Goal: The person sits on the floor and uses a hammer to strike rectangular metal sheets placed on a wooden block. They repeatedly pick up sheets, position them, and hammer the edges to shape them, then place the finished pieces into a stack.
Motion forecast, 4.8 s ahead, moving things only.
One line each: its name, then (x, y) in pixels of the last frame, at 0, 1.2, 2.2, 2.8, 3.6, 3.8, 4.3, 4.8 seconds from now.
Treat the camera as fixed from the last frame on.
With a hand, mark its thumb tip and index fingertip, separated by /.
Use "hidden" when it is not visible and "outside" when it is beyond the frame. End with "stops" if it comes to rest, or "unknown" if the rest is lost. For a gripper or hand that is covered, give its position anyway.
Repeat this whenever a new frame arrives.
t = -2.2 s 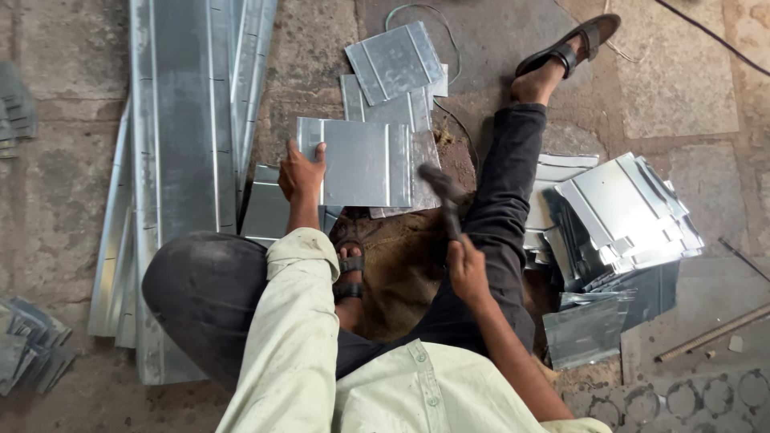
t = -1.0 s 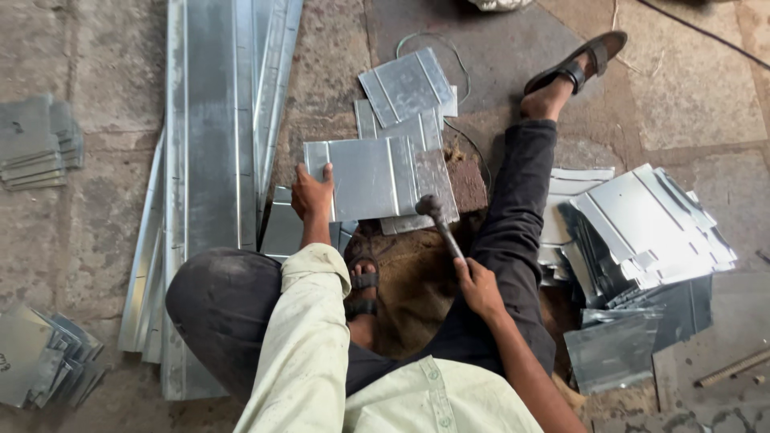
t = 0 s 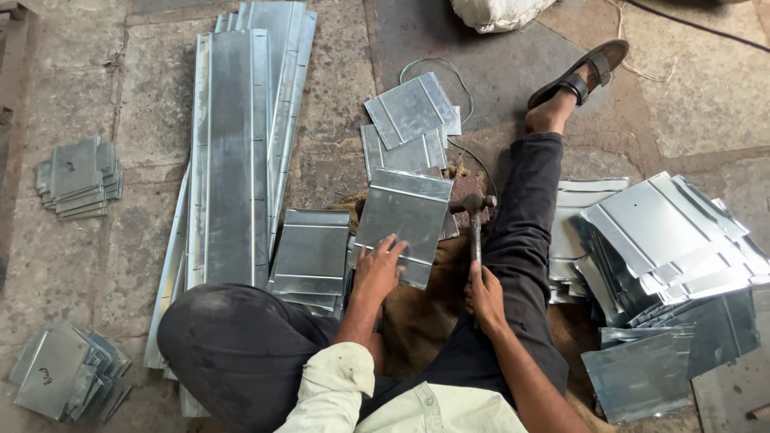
ball-peen hammer: (475, 238) (429, 246) (429, 246) (429, 246) (420, 240) (430, 240) (456, 231) (458, 245)
ribbed rectangular metal sheet: (401, 225) (374, 243) (374, 243) (374, 243) (374, 243) (387, 235) (403, 230) (378, 214)
left hand: (399, 268)/(406, 247) (470, 286)/(495, 244) (460, 275)/(468, 258) (464, 281)/(471, 261) (432, 243)/(424, 240) (403, 236)/(383, 218) (419, 242)/(389, 188) (417, 201)/(396, 184)
right hand: (477, 262)/(471, 282) (504, 241)/(500, 241) (372, 230)/(394, 166) (418, 217)/(431, 235) (435, 258)/(441, 246) (433, 257)/(439, 243) (454, 262)/(463, 233) (457, 264)/(466, 247)

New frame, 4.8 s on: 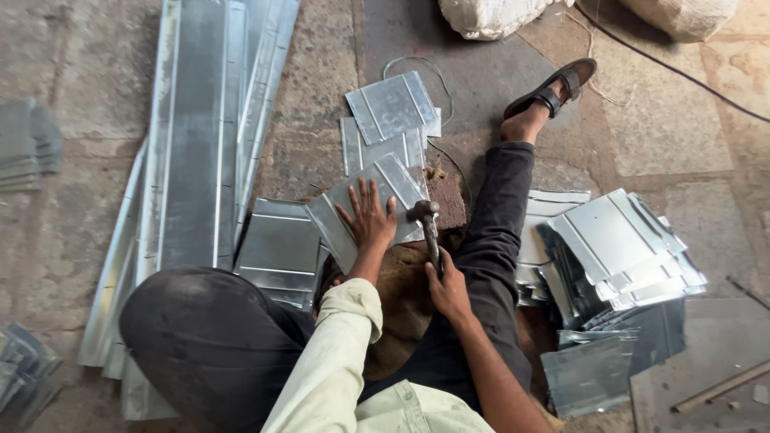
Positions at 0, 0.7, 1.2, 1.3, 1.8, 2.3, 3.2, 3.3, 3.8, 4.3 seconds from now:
ball-peen hammer: (432, 244) (439, 241) (451, 236) (468, 240) (448, 227) (436, 221) (437, 202) (450, 192) (428, 213) (454, 212)
ribbed rectangular metal sheet: (367, 213) (352, 189) (348, 183) (344, 183) (346, 185) (343, 193) (343, 206) stops
left hand: (392, 197)/(370, 177) (396, 192)/(388, 169) (397, 189)/(391, 165) (395, 191)/(390, 166) (398, 188)/(393, 164) (390, 195)/(385, 171) (392, 211)/(388, 186) (392, 210)/(388, 185) (391, 208)/(388, 184) (391, 204)/(387, 179)
right hand: (429, 263)/(439, 246) (442, 254)/(436, 260) (452, 244)/(445, 259) (465, 261)/(456, 276) (445, 241)/(447, 244) (436, 226)/(436, 234) (444, 207)/(445, 222) (450, 207)/(445, 225) (436, 221)/(438, 233) (454, 232)/(446, 251)

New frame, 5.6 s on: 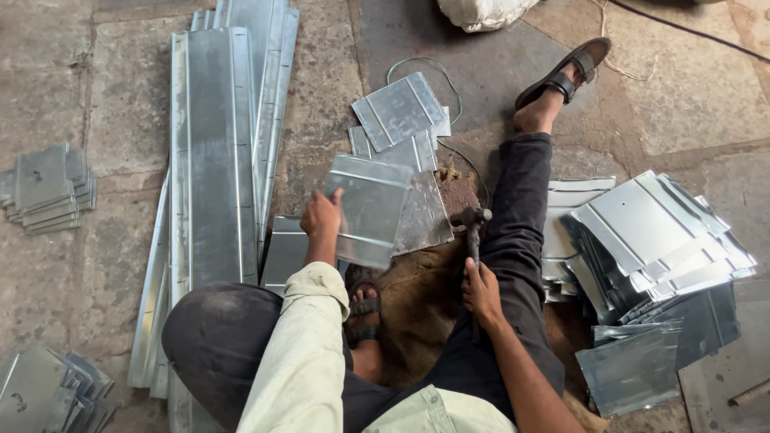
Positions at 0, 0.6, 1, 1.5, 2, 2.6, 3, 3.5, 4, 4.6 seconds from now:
ball-peen hammer: (473, 247) (468, 253) (448, 242) (451, 236) (445, 243) (416, 244) (429, 238) (437, 242) (407, 249) (429, 266)
ribbed rectangular metal sheet: (366, 210) (380, 195) (383, 191) (388, 189) (398, 181) (402, 178) (396, 179) (390, 174) (399, 174) (400, 175)
left hand: (343, 191)/(321, 196) (358, 191)/(330, 192) (361, 191)/(338, 191) (360, 184)/(332, 184) (370, 186)/(345, 187) (368, 177)/(340, 178) (364, 178)/(340, 179) (362, 180)/(340, 183) (363, 179)/(344, 181) (358, 181)/(343, 182)
right hand: (470, 261)/(468, 276) (470, 270)/(461, 286) (460, 251)/(463, 258) (456, 247)/(457, 260) (444, 265)/(444, 279) (422, 257)/(428, 273) (430, 251)/(429, 269) (435, 266)/(437, 281) (414, 259)/(422, 270) (432, 278)/(417, 285)

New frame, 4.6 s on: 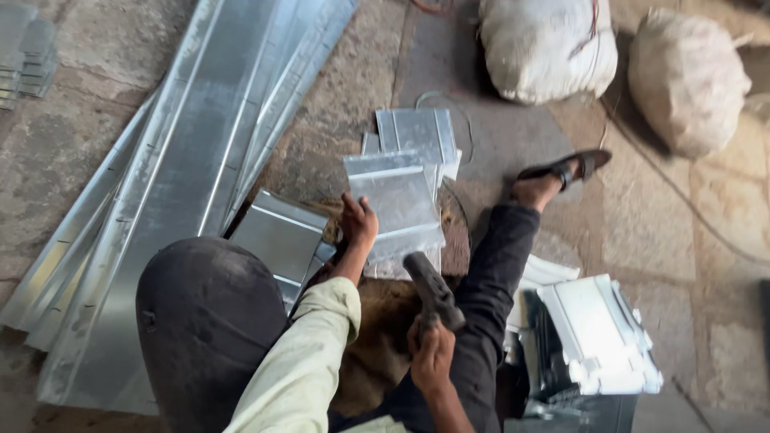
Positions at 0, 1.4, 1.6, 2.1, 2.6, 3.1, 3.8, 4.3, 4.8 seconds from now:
ball-peen hammer: (431, 310) (421, 295) (420, 291) (427, 290) (426, 288) (475, 301) (458, 297) (441, 296) (425, 310)
ribbed rectangular metal sheet: (393, 204) (404, 139) (421, 139) stops
ribbed rectangular metal sheet: (274, 241) (274, 241) (274, 241) (287, 250) (356, 175) (408, 253) (405, 247) (381, 231) (365, 215)
left hand: (363, 199)/(348, 194) (333, 191)/(320, 186) (296, 239)/(273, 231) (317, 273)/(303, 242) (334, 198)/(334, 179) (387, 286)/(400, 279) (380, 276)/(370, 272) (362, 249)/(327, 245) (332, 219)/(306, 223)
right hand: (434, 324)/(411, 326) (418, 302)/(415, 327) (418, 300)/(415, 326) (423, 297)/(421, 324) (427, 292)/(419, 317) (477, 302)/(457, 318) (447, 305)/(443, 320) (436, 306)/(428, 322) (415, 328)/(424, 331)

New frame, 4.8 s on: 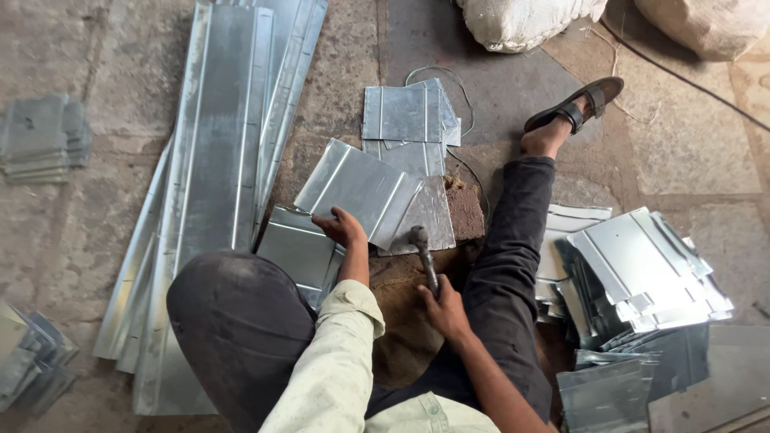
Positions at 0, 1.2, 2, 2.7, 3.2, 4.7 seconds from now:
ball-peen hammer: (430, 267) (433, 249) (518, 228) (545, 222) (441, 238) (466, 206)
ribbed rectangular metal sheet: (359, 192) (368, 178) (370, 187) stops
left hand: (331, 204)/(310, 214) (351, 192)/(325, 200) (350, 190)/(327, 197) (349, 191)/(329, 197) (344, 189)/(326, 194) (340, 202)/(320, 206)
right hand: (422, 285)/(433, 287) (433, 278)/(437, 280) (499, 269)/(488, 261) (545, 262)/(521, 252) (446, 257)/(450, 269) (463, 235)/(466, 250)

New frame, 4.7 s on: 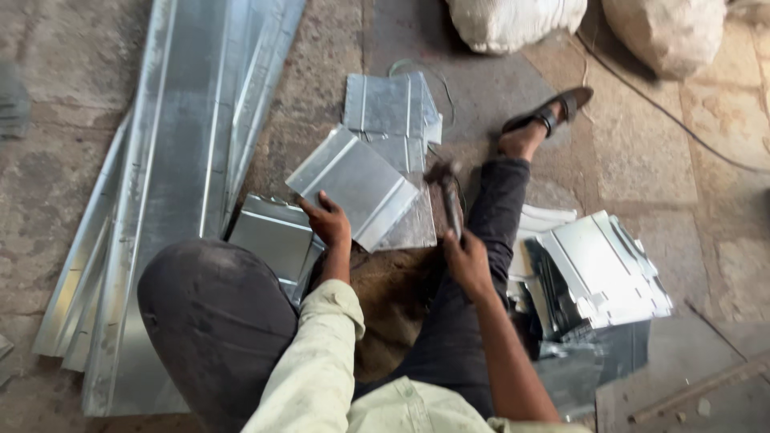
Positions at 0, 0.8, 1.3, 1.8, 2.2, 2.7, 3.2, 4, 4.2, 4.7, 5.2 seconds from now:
ball-peen hammer: (452, 210) (443, 230) (421, 249) (419, 262) (423, 249) (359, 244) (345, 237) (340, 238) (334, 237) (346, 245) (344, 237)
ribbed rectangular metal sheet: (353, 188) (349, 199) (365, 212) (365, 212) (365, 212) (365, 212) (351, 220) (409, 212) stops
left hand: (322, 199)/(300, 202) (329, 200)/(295, 213) (347, 229)/(310, 221) (408, 270)/(407, 268) (419, 279)/(413, 249) (373, 256)/(361, 256) (356, 248)/(350, 250) (350, 247)/(332, 243) (347, 247)/(334, 247) (354, 255)/(334, 248) (352, 250)/(337, 244)
right hand: (449, 239)/(450, 254) (438, 252)/(434, 266) (415, 265)/(410, 277) (413, 266)/(405, 268) (422, 283)/(416, 267) (411, 254)/(416, 243) (350, 197)/(358, 177) (437, 236)/(433, 244) (443, 235)/(446, 241) (440, 244)/(448, 235) (447, 242)/(451, 233)

